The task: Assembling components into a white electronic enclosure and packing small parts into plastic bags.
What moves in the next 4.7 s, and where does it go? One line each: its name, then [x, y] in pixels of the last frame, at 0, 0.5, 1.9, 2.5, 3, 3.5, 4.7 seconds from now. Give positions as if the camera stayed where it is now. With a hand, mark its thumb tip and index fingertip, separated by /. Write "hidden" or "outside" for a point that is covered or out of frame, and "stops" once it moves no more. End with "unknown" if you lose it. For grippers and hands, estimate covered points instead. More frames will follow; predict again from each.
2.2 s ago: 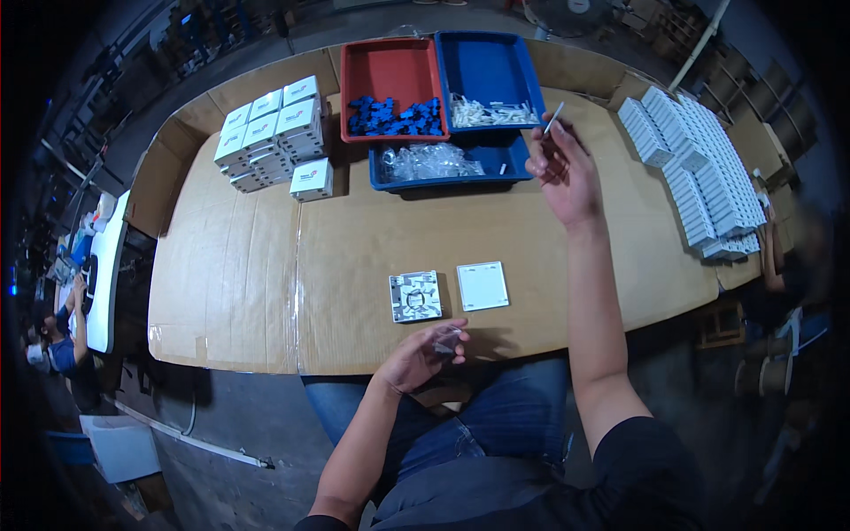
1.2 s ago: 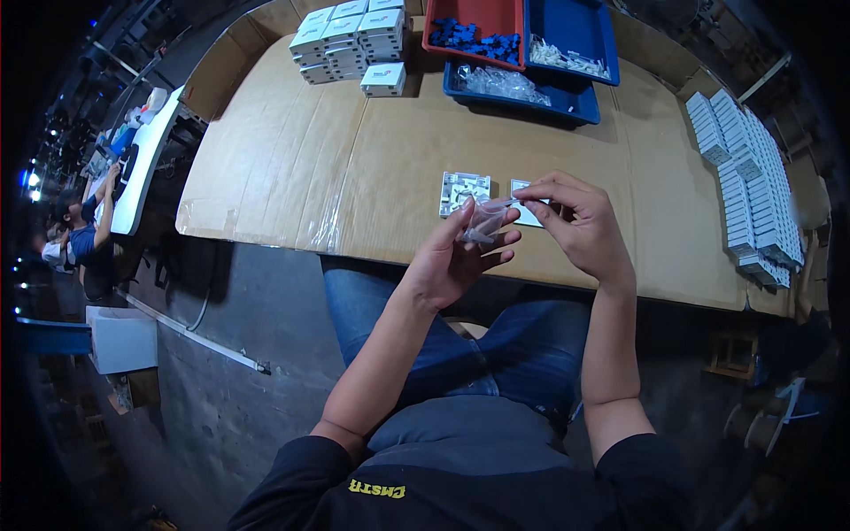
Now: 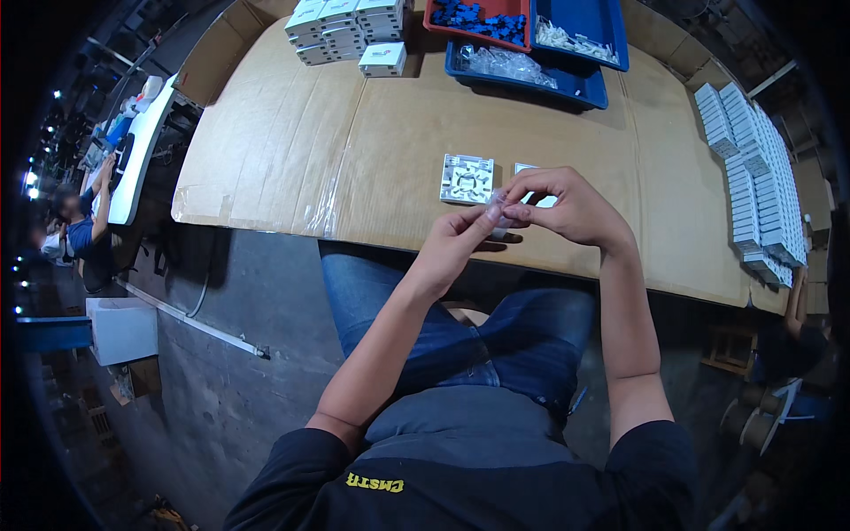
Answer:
left hand: [489, 205]/[512, 211] [489, 211]/[498, 211] [473, 202]/[471, 195] [484, 206]/[481, 199] [484, 211]/[482, 205] [452, 200]/[465, 201] [475, 214]/[472, 200]
right hand: [509, 217]/[507, 214] [507, 213]/[514, 199] [503, 206]/[500, 197] [505, 207]/[502, 198] [499, 211]/[495, 202] [503, 227]/[500, 209] [486, 219]/[485, 198]

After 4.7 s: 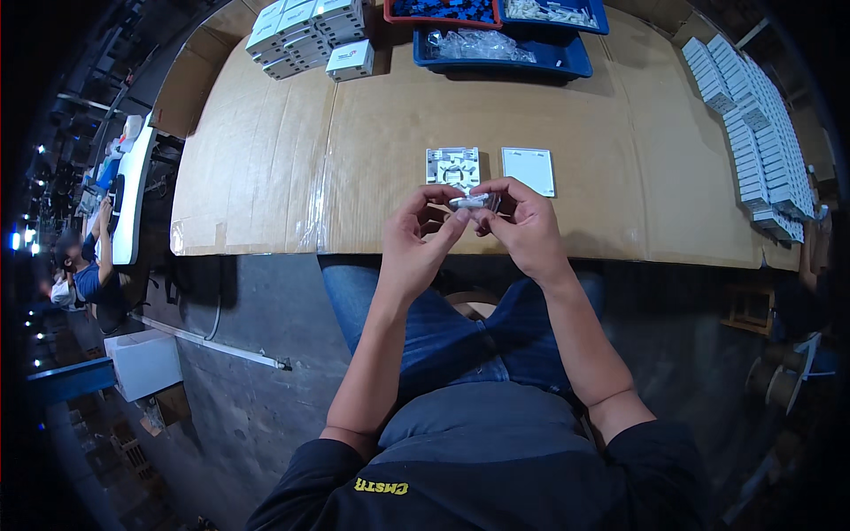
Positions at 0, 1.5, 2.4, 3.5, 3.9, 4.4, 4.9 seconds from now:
small clear plastic bag: [471, 202] [454, 171] stops
left hand: [462, 211]/[457, 196] [443, 177]/[440, 166] [438, 210]/[444, 185] [445, 212]/[446, 188] [455, 212]/[438, 161] [459, 212]/[428, 157] [459, 211]/[428, 157]
right hand: [475, 214]/[471, 192] [477, 171]/[476, 164] [475, 182]/[472, 175] [481, 186]/[478, 183] [523, 156]/[519, 152] [513, 42]/[509, 35] outside

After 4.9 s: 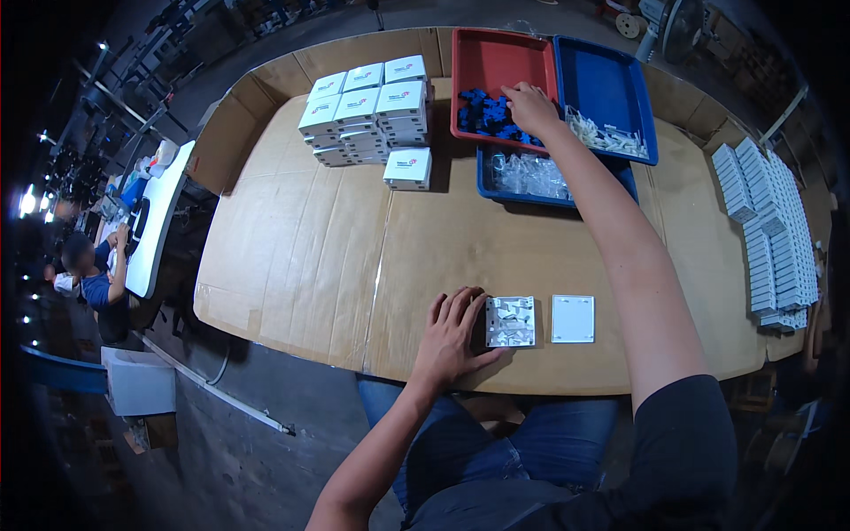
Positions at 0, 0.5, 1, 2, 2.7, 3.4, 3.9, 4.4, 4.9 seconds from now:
small blue connector: hidden [513, 102] [622, 218] [652, 284] [530, 306] [489, 302] stops
left hand: [503, 350]/[480, 294] [506, 350]/[482, 294] [498, 345]/[480, 295] [501, 343]/[476, 293] [498, 342]/[479, 289] [499, 343]/[480, 293] [496, 340]/[483, 292] [500, 344]/[480, 291] [534, 339]/[475, 297]
right hand: [510, 102]/[504, 91] [515, 108]/[517, 101] [597, 208]/[610, 220] [659, 302]/[660, 254] [526, 317]/[529, 295] [494, 312]/[493, 296] [492, 328]/[496, 303] [577, 350]/[578, 306] [588, 343]/[586, 312]

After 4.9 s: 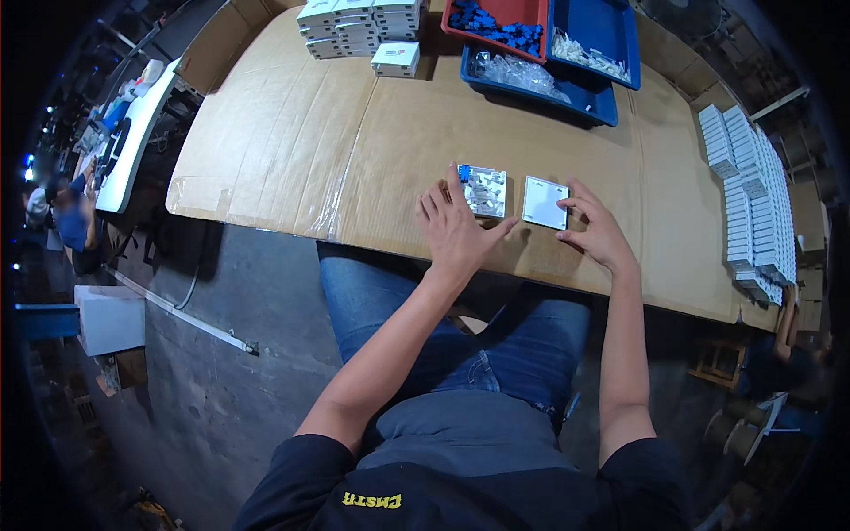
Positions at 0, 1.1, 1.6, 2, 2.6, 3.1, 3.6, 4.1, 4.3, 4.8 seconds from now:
white enclosure base: [482, 191] [478, 234] [486, 238] [486, 239] [478, 241] [485, 249] [483, 249] [476, 247] [489, 252] [494, 250]
white square enclosure lid: [546, 203] [563, 199] [513, 207] [485, 207] [472, 224] [475, 227] [473, 229] [487, 246] [496, 257] [501, 258]
small clear plastic bag: [485, 194] [476, 231] [484, 235] [483, 236] hidden hidden hidden hidden hidden hidden
small blue connector: [465, 174] [502, 254] [512, 252] [512, 255] [510, 258] [508, 260] hidden hidden hidden hidden
left hand: [507, 219]/[450, 167] [438, 204]/[499, 207] [444, 210]/[502, 213] [439, 211]/[496, 210] [447, 216]/[495, 212] [461, 217]/[500, 221] [464, 219]/[498, 221] [471, 208]/[499, 217] [497, 255]/[499, 240] [496, 273]/[496, 249]
right hand: [562, 236]/[561, 204] [566, 197]/[547, 173] [528, 193]/[488, 180] [509, 213]/[473, 194] [481, 231]/[463, 216] [483, 227]/[463, 221] [480, 231]/[462, 222] [494, 244]/[486, 207] [499, 263]/[502, 239] [508, 276]/[513, 247]

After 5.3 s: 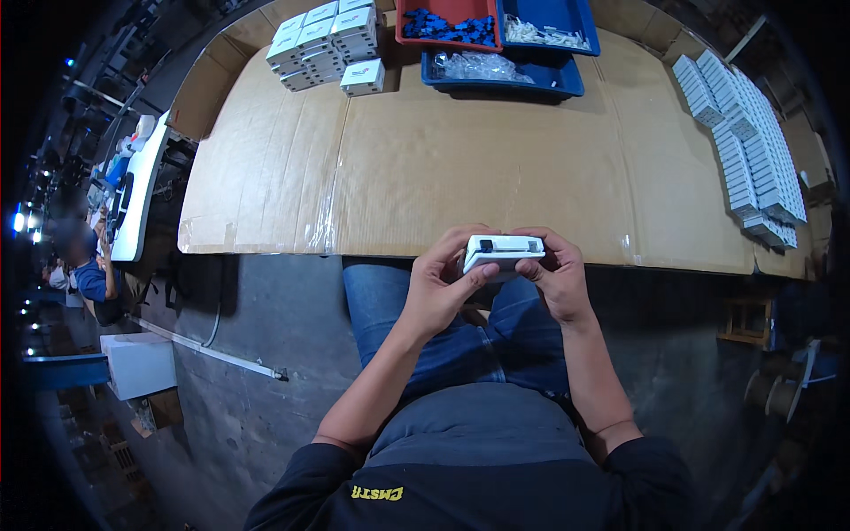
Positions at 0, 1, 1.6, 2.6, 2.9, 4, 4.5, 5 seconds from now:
white enclosure base: [505, 246] [499, 266] [478, 244] [701, 261] [746, 262] [776, 262] [774, 253] hidden
white square enclosure lid: [503, 262] [499, 277] [493, 221] [701, 264] [744, 264] [775, 263] [774, 255] hidden
left hand: [496, 269]/[494, 238] [483, 291]/[486, 255] [469, 252]/[468, 240] unknown
right hand: [510, 268]/[512, 234] [506, 285]/[507, 259] [525, 235]/[518, 213] [713, 265]/[717, 258] [753, 266]/[755, 273] [776, 258]/[780, 263] [778, 257]/[778, 257] [770, 258]/[771, 258]

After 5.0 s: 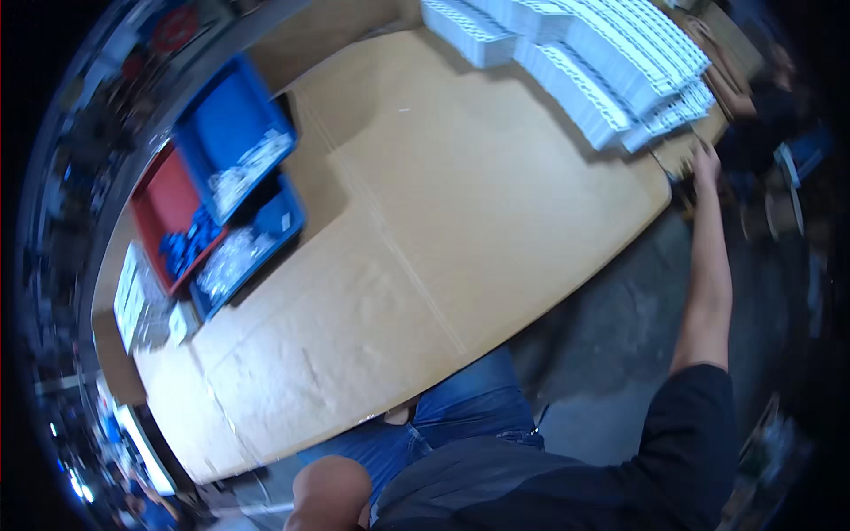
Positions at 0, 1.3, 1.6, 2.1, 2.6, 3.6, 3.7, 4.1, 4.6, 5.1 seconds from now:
closed white enclosure with logo: [132, 294] [132, 294] [132, 294] [132, 294] [137, 281] [87, 348] [92, 373] [194, 395] [297, 409] [286, 405]
right hand: [711, 143]/[712, 139] [258, 328]/[253, 320] [206, 318]/[203, 313] [129, 275]/[134, 257] [142, 272]/[151, 249] [96, 312]/[91, 300] [107, 334]/[95, 322] [212, 370]/[196, 336] [309, 408]/[287, 378] [297, 423]/[277, 380]

